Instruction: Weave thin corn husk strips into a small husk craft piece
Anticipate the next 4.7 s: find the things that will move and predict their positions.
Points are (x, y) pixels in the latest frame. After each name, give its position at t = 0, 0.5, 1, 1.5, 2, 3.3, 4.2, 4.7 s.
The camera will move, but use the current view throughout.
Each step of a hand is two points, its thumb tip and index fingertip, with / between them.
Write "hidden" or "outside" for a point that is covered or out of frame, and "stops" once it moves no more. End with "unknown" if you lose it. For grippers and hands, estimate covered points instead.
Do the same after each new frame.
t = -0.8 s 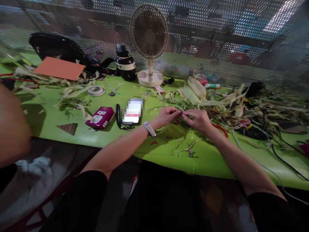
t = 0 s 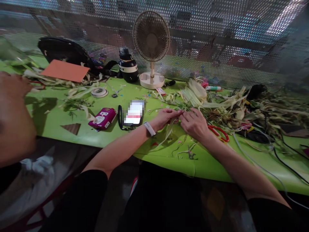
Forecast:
right hand: (182, 119)/(178, 115) (185, 116)/(180, 112) (183, 117)/(180, 114) (184, 117)/(180, 117) (185, 118)/(180, 117) (184, 119)/(181, 121) stops

